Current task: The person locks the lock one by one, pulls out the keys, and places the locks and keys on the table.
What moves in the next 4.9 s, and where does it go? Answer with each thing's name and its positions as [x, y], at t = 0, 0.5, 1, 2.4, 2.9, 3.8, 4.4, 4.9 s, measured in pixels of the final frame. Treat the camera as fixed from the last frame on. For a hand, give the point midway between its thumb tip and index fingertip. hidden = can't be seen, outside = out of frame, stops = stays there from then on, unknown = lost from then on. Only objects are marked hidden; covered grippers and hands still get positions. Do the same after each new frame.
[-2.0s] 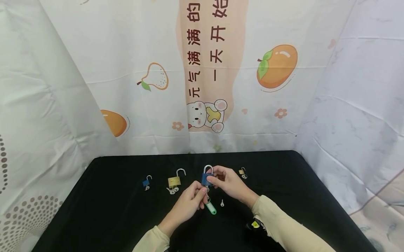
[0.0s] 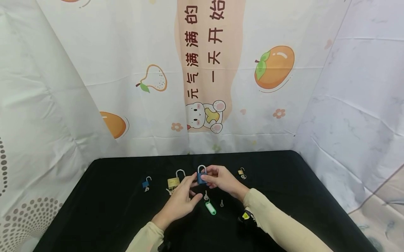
large blue padlock: [201, 177] [196, 179] [195, 179] [194, 186] stops
left hand: [202, 184] [196, 185] [196, 184] [182, 180] [174, 185] [176, 187] [176, 186] [179, 186]
right hand: [205, 176] [204, 177] [203, 179] [202, 168] [194, 166] [186, 168] stops

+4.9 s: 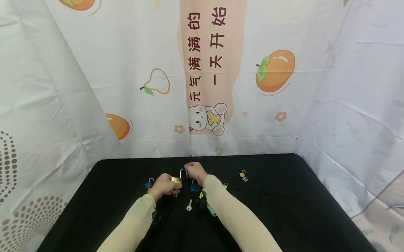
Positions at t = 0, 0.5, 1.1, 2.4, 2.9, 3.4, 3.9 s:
large brass padlock: [177, 180] [188, 168] [204, 165] [207, 160] [207, 157] [206, 155] [212, 165]
bunch of silver keys: [176, 193] [189, 179] [205, 176] [202, 174] [205, 174] [208, 175] [211, 175]
left hand: [181, 187] [193, 171] [210, 166] [209, 158] [210, 155] [209, 153] [215, 163]
right hand: [188, 167] [198, 152] [210, 150] [217, 154] [218, 154] [216, 151] [217, 154]

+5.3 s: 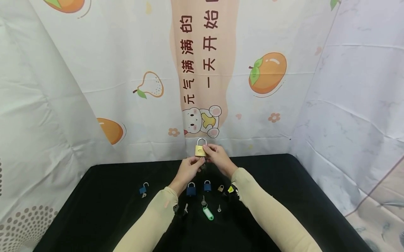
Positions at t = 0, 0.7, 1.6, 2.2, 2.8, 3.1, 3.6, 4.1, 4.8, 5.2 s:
large brass padlock: [201, 150] [209, 143] [205, 154] [205, 158] [202, 161] [201, 163] [199, 164] stops
bunch of silver keys: [202, 165] [209, 174] [202, 178] [198, 181] stops
left hand: [208, 160] [214, 177] [205, 177] [202, 166] [203, 163] [201, 165] [199, 166] [199, 169] [218, 166] [239, 177]
right hand: [205, 147] [213, 143] [211, 152] [210, 155] [207, 158] [208, 162] [208, 164] [209, 166] [232, 156] [242, 169]

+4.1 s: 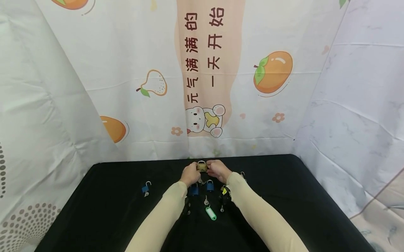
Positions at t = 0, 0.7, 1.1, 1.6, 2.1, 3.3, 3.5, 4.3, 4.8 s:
small brass padlock: [242, 174] [242, 174] [242, 174] [241, 176] [241, 179] [235, 174] [229, 180] [221, 193] [221, 189]
left hand: [202, 169] [222, 166] [242, 178] [245, 182] [243, 184] [241, 180] [235, 187] [224, 202] [223, 198]
right hand: [212, 166] [235, 156] [245, 170] [248, 175] [248, 182] [239, 168] [237, 175] [230, 193] [229, 191]

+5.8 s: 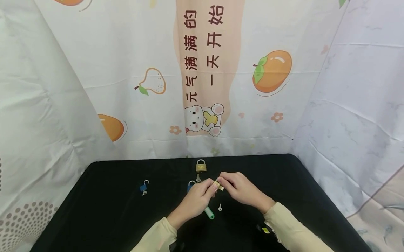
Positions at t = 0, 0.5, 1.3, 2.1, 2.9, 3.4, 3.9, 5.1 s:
small brass padlock: [217, 184] [218, 178] [214, 172] [218, 171] [222, 168] [224, 168] [233, 156] [235, 159]
small keys on a ring: hidden hidden hidden hidden hidden hidden [235, 196] [239, 185]
left hand: [221, 191] [222, 186] [218, 181] [223, 178] [227, 176] [232, 180] [242, 201] [246, 190]
right hand: [223, 186] [225, 179] [225, 168] [225, 168] [226, 165] [229, 164] [238, 153] [239, 157]

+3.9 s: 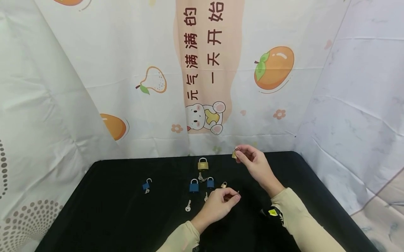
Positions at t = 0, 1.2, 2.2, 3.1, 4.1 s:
small brass padlock: [235, 155] [237, 157] [236, 172] [234, 175] hidden
small keys on a ring: [237, 194] [241, 184] [239, 196] stops
left hand: [244, 199] [248, 188] [237, 174] [237, 177] [192, 179]
right hand: [240, 152] [241, 155] [238, 169] [242, 175] [225, 169]

